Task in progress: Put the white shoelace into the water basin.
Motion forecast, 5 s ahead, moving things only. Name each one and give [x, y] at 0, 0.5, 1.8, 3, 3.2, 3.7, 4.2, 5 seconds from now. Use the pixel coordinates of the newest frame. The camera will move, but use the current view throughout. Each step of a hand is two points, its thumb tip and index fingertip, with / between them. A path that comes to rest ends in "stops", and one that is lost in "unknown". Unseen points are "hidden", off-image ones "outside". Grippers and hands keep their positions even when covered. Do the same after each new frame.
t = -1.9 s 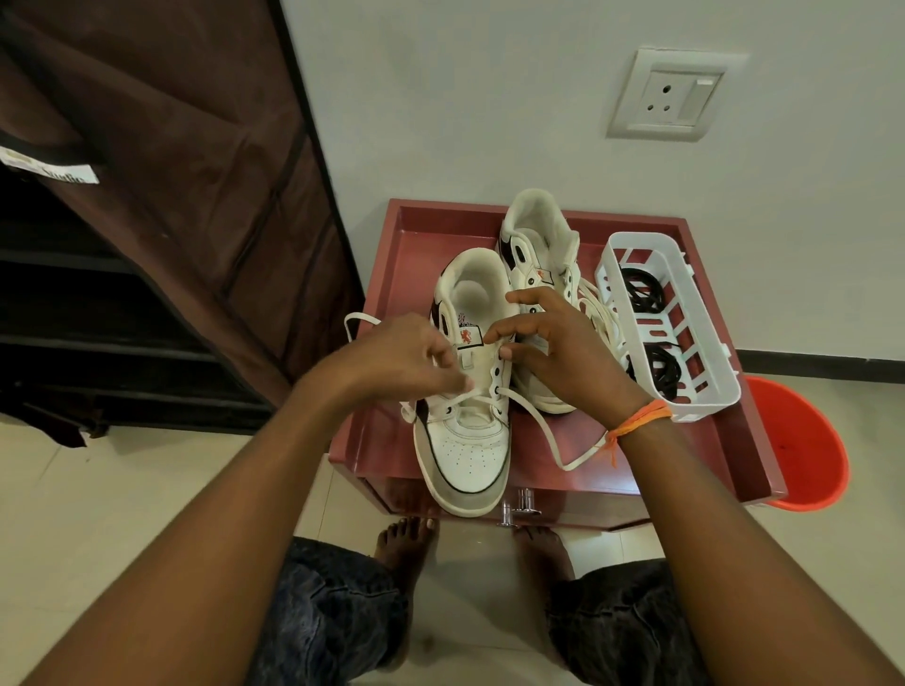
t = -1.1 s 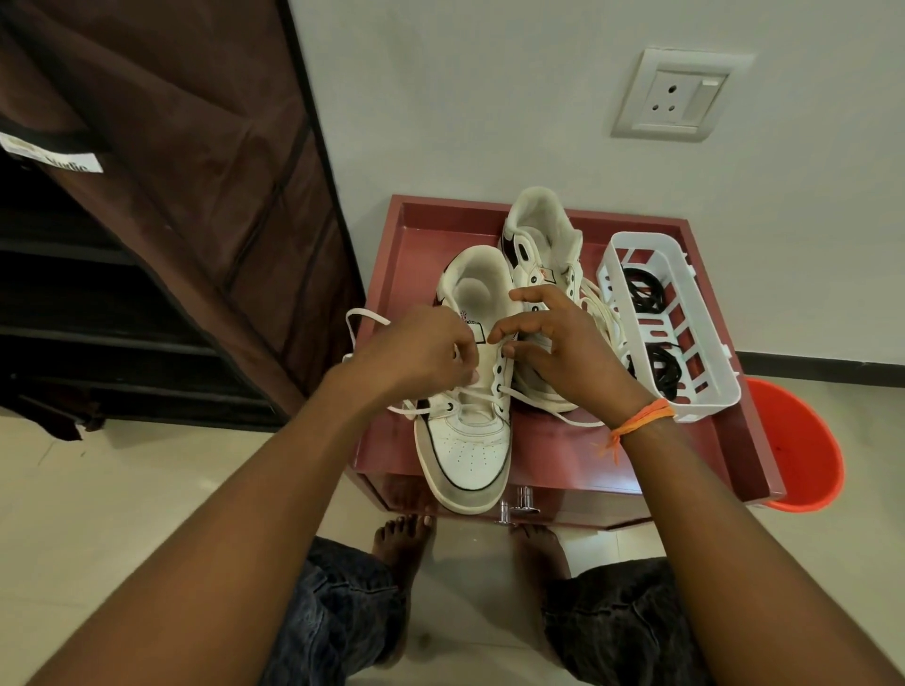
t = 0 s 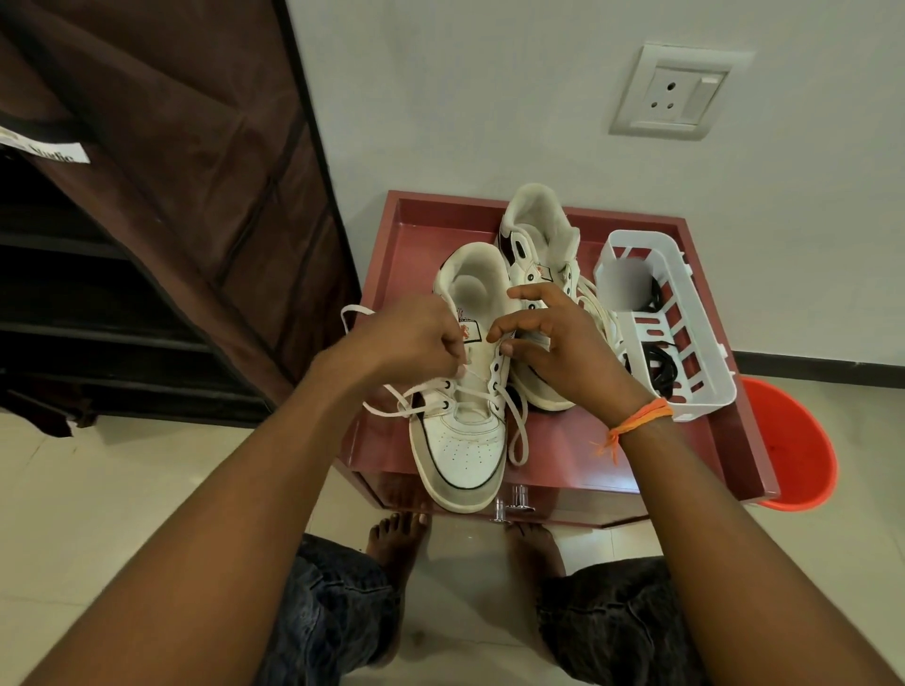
white shoelace: [450, 388] [450, 388] [430, 382] [422, 387] [429, 386] [424, 392] [448, 378] [433, 387]
left hand: [462, 369]/[462, 368] [479, 362]/[477, 352] [421, 347]/[417, 361] [464, 358]/[430, 346] [462, 360]/[432, 345] [465, 361]/[437, 345] [457, 362]/[432, 344] [457, 361]/[434, 347]
right hand: [506, 345]/[492, 337] [508, 343]/[492, 337] [510, 345]/[497, 342] [482, 381]/[487, 388] [509, 379]/[510, 378] [480, 385]/[479, 386] [529, 362]/[532, 339] [502, 380]/[498, 381]

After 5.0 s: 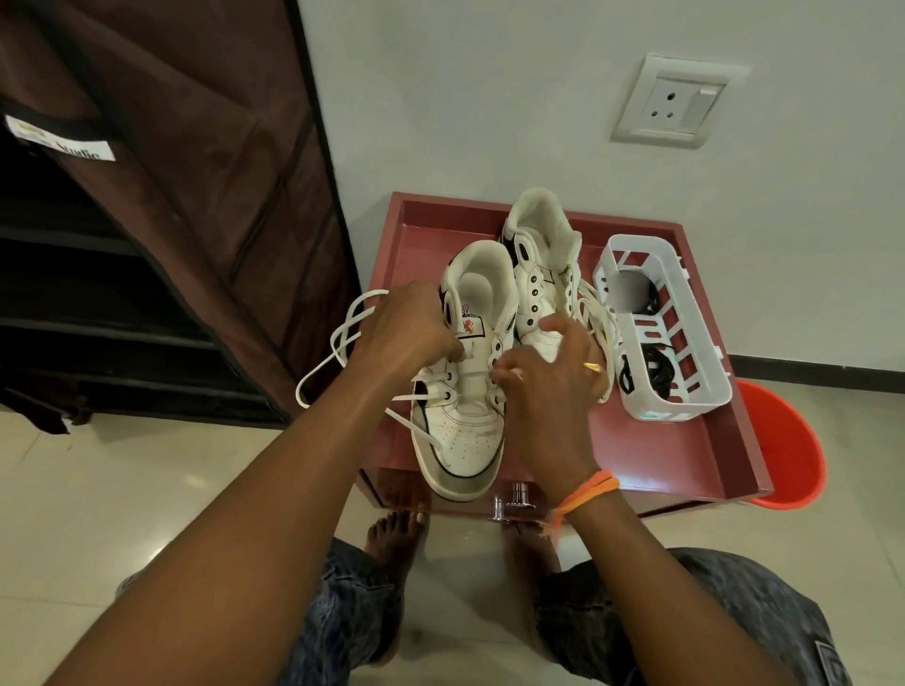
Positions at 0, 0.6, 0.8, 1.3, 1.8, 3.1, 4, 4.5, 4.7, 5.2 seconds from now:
white shoelace: [438, 385] [434, 386] [452, 378] [438, 387] [468, 377] [506, 399] [469, 407] [469, 410] [454, 403] [466, 412]
left hand: [462, 360]/[440, 346] [464, 360]/[446, 344] [465, 360]/[444, 342] [466, 357]/[442, 351] [467, 361]/[438, 350] [477, 391]/[472, 386] [463, 404]/[452, 407] [474, 405]/[468, 403] [433, 400]/[435, 401] [473, 411]/[466, 404]
right hand: [506, 379]/[502, 379] [476, 385]/[472, 381] [510, 372]/[509, 371] [472, 387]/[472, 381] [537, 366]/[545, 359] [585, 384]/[592, 403] [502, 374]/[484, 348] [509, 383]/[480, 348] [513, 385]/[475, 353] [527, 408]/[479, 349]

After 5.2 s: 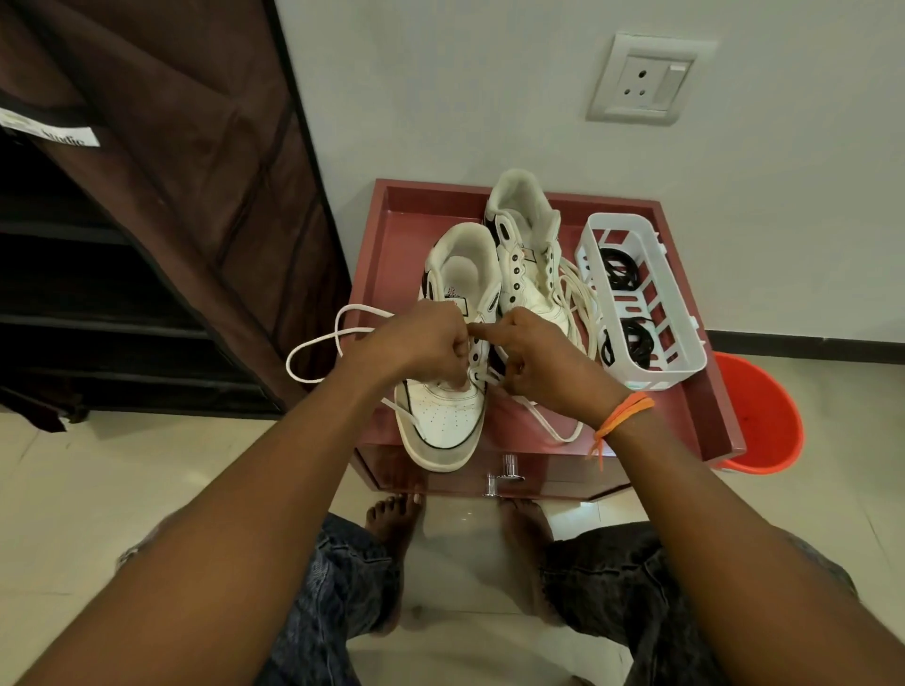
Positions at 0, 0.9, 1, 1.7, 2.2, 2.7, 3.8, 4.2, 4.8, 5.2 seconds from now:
white shoelace: [452, 386] [430, 369] [414, 369] [426, 382] [438, 385] [399, 361] [425, 375] [427, 377] [417, 385] [392, 365]
left hand: [459, 385]/[452, 379] [392, 361]/[378, 360] [368, 359]/[359, 359] [429, 366]/[402, 367] [467, 379]/[458, 376] [378, 298]/[358, 305] [452, 348]/[444, 335] [450, 359]/[438, 362] [468, 380]/[468, 369] [382, 344]/[372, 350]
right hand: [511, 380]/[463, 325] [497, 352]/[463, 337] [501, 347]/[465, 338] [491, 346]/[477, 345] [490, 344]/[475, 346] [492, 347]/[478, 348] stops

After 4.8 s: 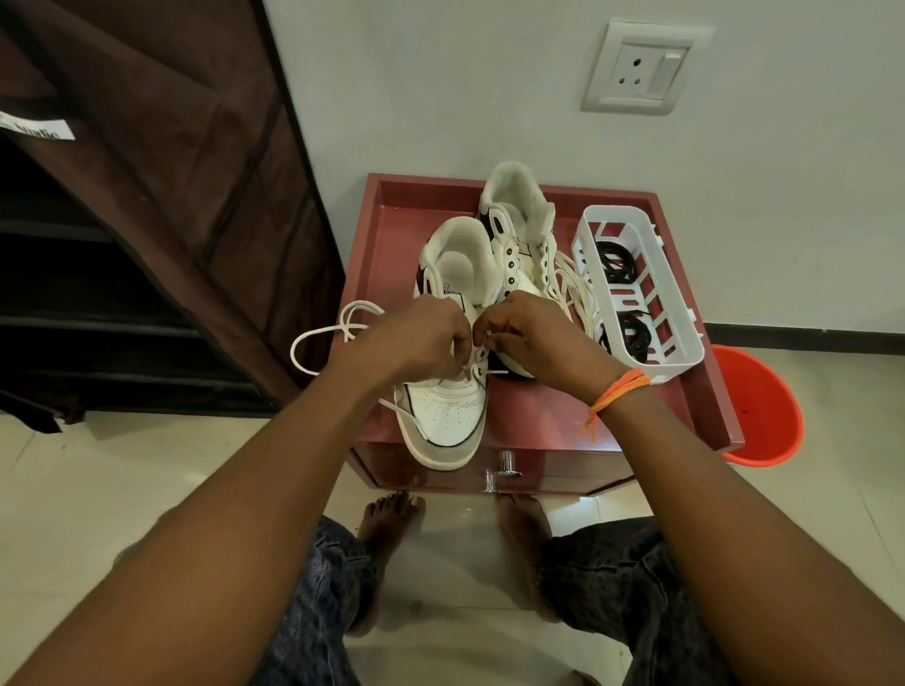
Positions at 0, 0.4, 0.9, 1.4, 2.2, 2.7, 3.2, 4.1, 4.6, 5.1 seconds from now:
white shoelace: [410, 382] [385, 362] [398, 371] [400, 359] [408, 384] [399, 378] [425, 373] [459, 365] [445, 367] [497, 350]
left hand: [462, 376]/[462, 365] [375, 341]/[364, 347] [433, 332]/[410, 344] [488, 292]/[484, 288] [413, 389]/[389, 379] [394, 381]/[386, 379] [408, 330]/[396, 342] [449, 355]/[430, 340] [453, 356]/[429, 339] [445, 361]/[428, 346]
right hand: [488, 340]/[475, 340] [492, 342]/[478, 341] [437, 355]/[436, 322] [478, 278]/[458, 276] [454, 342]/[459, 336] [444, 387]/[448, 379] [528, 338]/[517, 341] [520, 352]/[514, 366] [470, 374]/[466, 364] [541, 336]/[533, 329]

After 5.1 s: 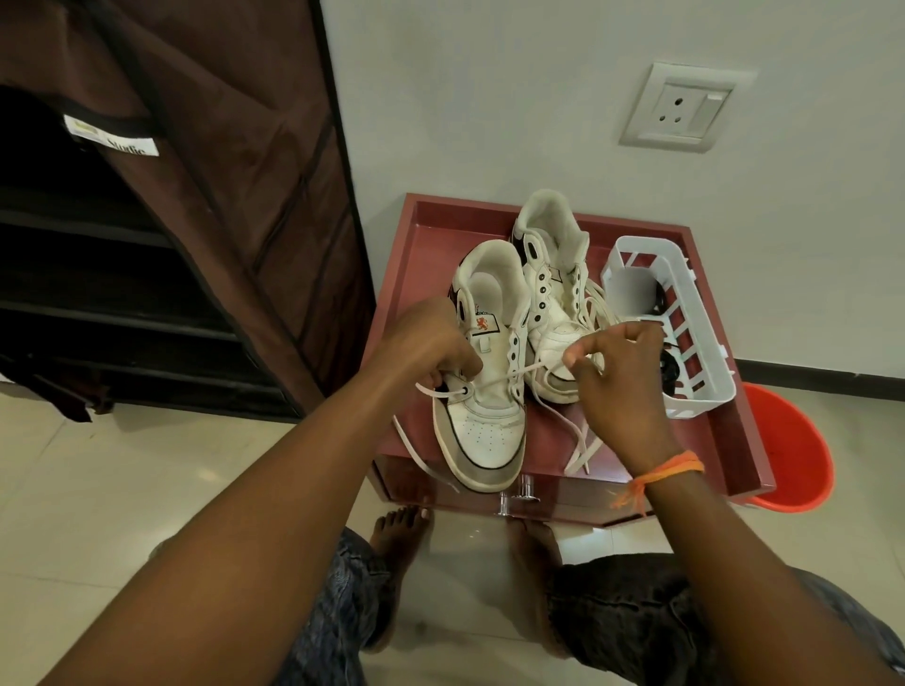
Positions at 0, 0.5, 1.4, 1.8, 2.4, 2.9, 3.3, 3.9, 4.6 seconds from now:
white shoelace: [526, 373] [472, 386] [483, 380] [483, 377] [466, 384] [525, 362] [481, 379] [472, 383] [498, 371]
right hand: [571, 363]/[564, 355] [493, 386]/[486, 378] [510, 376]/[503, 357] [523, 373]/[513, 371] [492, 385]/[477, 380] [548, 361]/[543, 341] [505, 381]/[493, 374] [488, 386]/[476, 375] [497, 380]/[488, 364]

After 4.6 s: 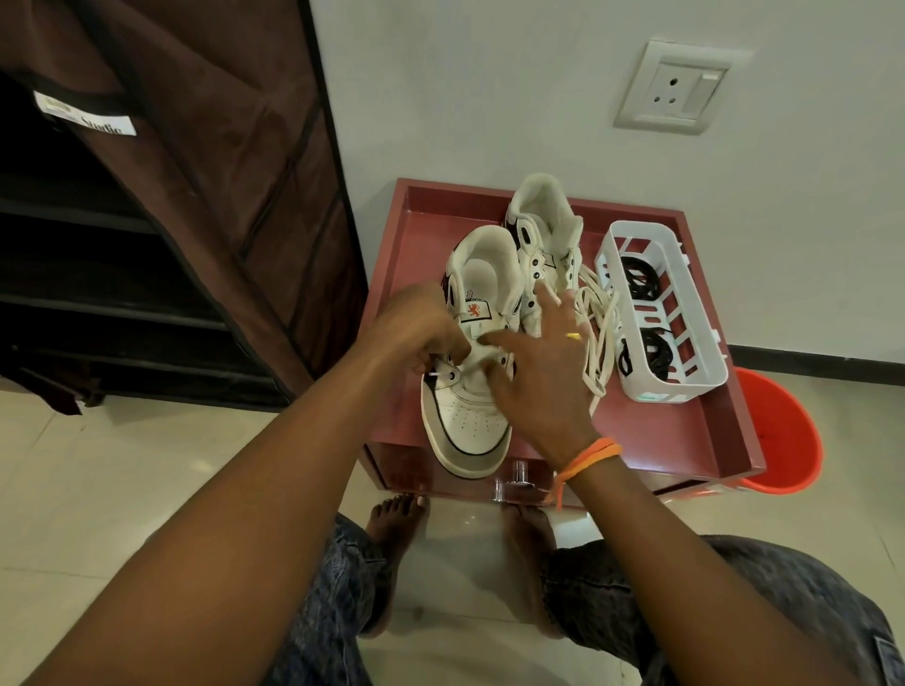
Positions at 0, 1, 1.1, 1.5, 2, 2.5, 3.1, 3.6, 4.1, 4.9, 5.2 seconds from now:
white shoelace: [492, 358] [577, 403] [574, 413] [564, 412] [608, 375] [578, 331] [579, 321] [705, 284] [504, 296] [541, 330] [549, 322]
left hand: [464, 361]/[451, 346] [461, 359]/[445, 343] [470, 355]/[444, 337] [524, 303]/[512, 315] [616, 399]/[617, 339] [561, 329]/[589, 325] [583, 367]/[585, 335] [587, 368]/[601, 389] [526, 283]/[550, 306] [551, 316]/[558, 344] [565, 308]/[566, 326]
right hand: [491, 367]/[482, 351] [600, 371]/[603, 375] [582, 389]/[601, 388] [577, 416]/[580, 397] [626, 362]/[608, 337] [598, 360]/[570, 347] [603, 300]/[550, 318] [722, 258]/[698, 259] [514, 344]/[521, 332] [591, 376]/[587, 360] [606, 370]/[601, 373]

